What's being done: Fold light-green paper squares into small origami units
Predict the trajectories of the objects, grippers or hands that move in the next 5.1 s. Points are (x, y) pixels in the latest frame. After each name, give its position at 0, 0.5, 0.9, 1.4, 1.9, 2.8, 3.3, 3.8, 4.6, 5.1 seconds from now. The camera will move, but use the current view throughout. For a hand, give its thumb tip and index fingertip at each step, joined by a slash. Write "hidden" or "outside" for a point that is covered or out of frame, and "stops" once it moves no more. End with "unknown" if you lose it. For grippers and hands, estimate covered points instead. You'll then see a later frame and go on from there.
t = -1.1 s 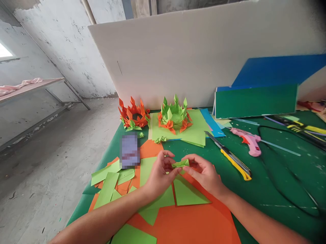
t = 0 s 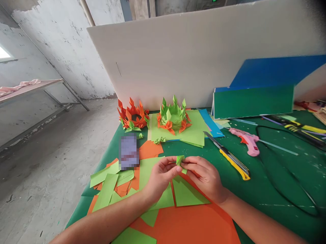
small light-green origami unit: (181, 163) (178, 161) (180, 163) (179, 164) (179, 163) (182, 168) (182, 170) (181, 171) (182, 168) (181, 172)
right hand: (187, 168)/(180, 167) (185, 167)/(181, 167) (184, 166)/(188, 171) (183, 166)/(190, 165) (183, 164)/(184, 161) (186, 165)/(187, 166) (186, 167)/(182, 166) (186, 168)/(182, 169) (185, 162)/(183, 161) (183, 166)/(185, 167)

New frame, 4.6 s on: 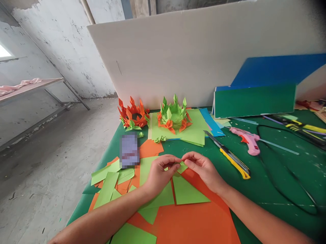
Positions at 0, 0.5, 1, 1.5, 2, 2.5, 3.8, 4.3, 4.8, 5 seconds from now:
small light-green origami unit: (182, 167) (181, 170) (180, 171) (179, 170) (178, 172) (180, 172) (184, 174) (185, 175) (182, 168) (184, 168)
left hand: (181, 165)/(182, 162) (183, 167)/(181, 164) (184, 171)/(176, 163) (185, 169)/(174, 162) (183, 171)/(176, 164) (185, 169)/(175, 162) (182, 170)/(181, 171) (182, 172)/(181, 174) (183, 167)/(179, 169) (184, 167)/(181, 167)
right hand: (185, 160)/(183, 160) (183, 165)/(186, 165) (182, 166)/(183, 169) (183, 167)/(183, 168) (182, 169)/(183, 170) (185, 170)/(181, 170) (185, 169)/(182, 169) (186, 170)/(187, 172) (185, 168)/(188, 170) (185, 167)/(189, 170)

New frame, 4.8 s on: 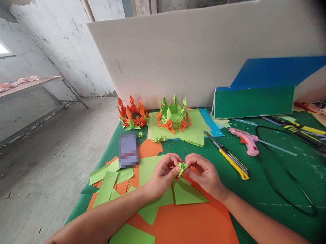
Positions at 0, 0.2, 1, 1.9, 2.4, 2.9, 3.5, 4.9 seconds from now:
small light-green origami unit: (182, 168) (183, 168) (184, 169) (180, 170) (174, 164) (178, 167) (179, 165) (180, 168)
left hand: (183, 167)/(179, 169) (184, 168)/(180, 167) (184, 169)/(180, 169) (180, 170)/(176, 168) (169, 167)/(170, 166) (173, 170)/(176, 172) (174, 168)/(177, 171) (183, 163)/(184, 169)
right hand: (185, 168)/(188, 170) (185, 168)/(189, 170) (184, 168)/(186, 170) (181, 167)/(185, 168) (179, 173)/(178, 177) (179, 172)/(179, 172) (181, 167)/(180, 170) (185, 169)/(183, 171)

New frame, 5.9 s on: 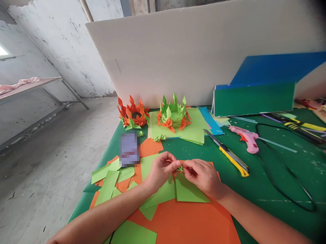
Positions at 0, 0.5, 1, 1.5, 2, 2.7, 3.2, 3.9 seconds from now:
small light-green origami unit: (180, 168) (183, 164) (180, 167) (182, 164) (180, 168) (177, 174) (172, 151) (165, 141)
left hand: (183, 161)/(176, 164) (184, 161)/(183, 160) (182, 161)/(187, 162) (183, 162)/(183, 159) (183, 161)/(184, 171) (182, 162)/(173, 175) (173, 150)/(175, 148) (157, 145)/(157, 137)
right hand: (185, 166)/(185, 171) (187, 162)/(186, 165) (184, 167)/(186, 171) (187, 163)/(187, 169) (184, 167)/(184, 171) (182, 174)/(179, 174) (188, 159)/(186, 153) (177, 194)/(171, 176)

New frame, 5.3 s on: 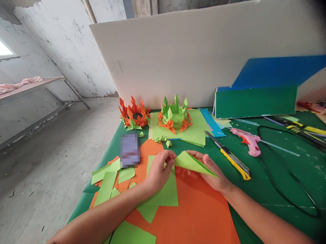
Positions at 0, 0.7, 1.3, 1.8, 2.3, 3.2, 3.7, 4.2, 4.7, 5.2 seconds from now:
diagonally folded light-green paper square: (192, 164) (183, 153) (174, 159) (174, 162) (178, 164) (179, 165) stops
left hand: (172, 159)/(176, 161) (171, 152)/(168, 145) (168, 150)/(159, 148) (171, 154)/(168, 150) (177, 166)/(179, 156) (180, 162)/(178, 161) (179, 158)/(176, 161) (177, 158)/(173, 152) (180, 159)/(178, 157) (179, 159)/(180, 159)
right hand: (200, 154)/(184, 154) (187, 159)/(184, 152) (187, 162)/(189, 147) (194, 164)/(176, 159) (189, 168)/(180, 172) (184, 164)/(188, 170) (184, 165)/(190, 171) (182, 169)/(177, 162) (181, 168)/(177, 160) (180, 170)/(177, 164)

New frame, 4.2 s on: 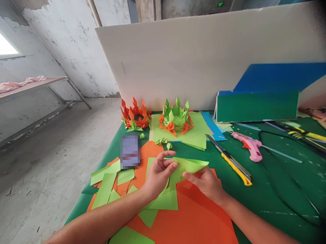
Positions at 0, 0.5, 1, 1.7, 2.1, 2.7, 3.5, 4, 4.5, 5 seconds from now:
diagonally folded light-green paper square: (182, 169) (183, 169) (182, 170) (184, 173) (181, 170) (183, 171) (199, 151) (184, 165) (186, 163) (182, 165)
left hand: (179, 161)/(174, 155) (181, 163)/(179, 161) (181, 162)/(181, 162) (174, 163)/(176, 170) (170, 162)/(174, 164) (176, 166)/(175, 164) (178, 160)/(172, 154) (175, 157)/(178, 158) (177, 159)/(180, 160) (180, 170)/(177, 160)
right hand: (183, 172)/(178, 166) (182, 171)/(178, 164) (181, 173)/(179, 167) (179, 179)/(178, 179) (189, 168)/(192, 182) (181, 174)/(179, 178) (203, 155)/(200, 165) (190, 165)/(190, 175) (192, 163)/(192, 173) (192, 168)/(185, 163)

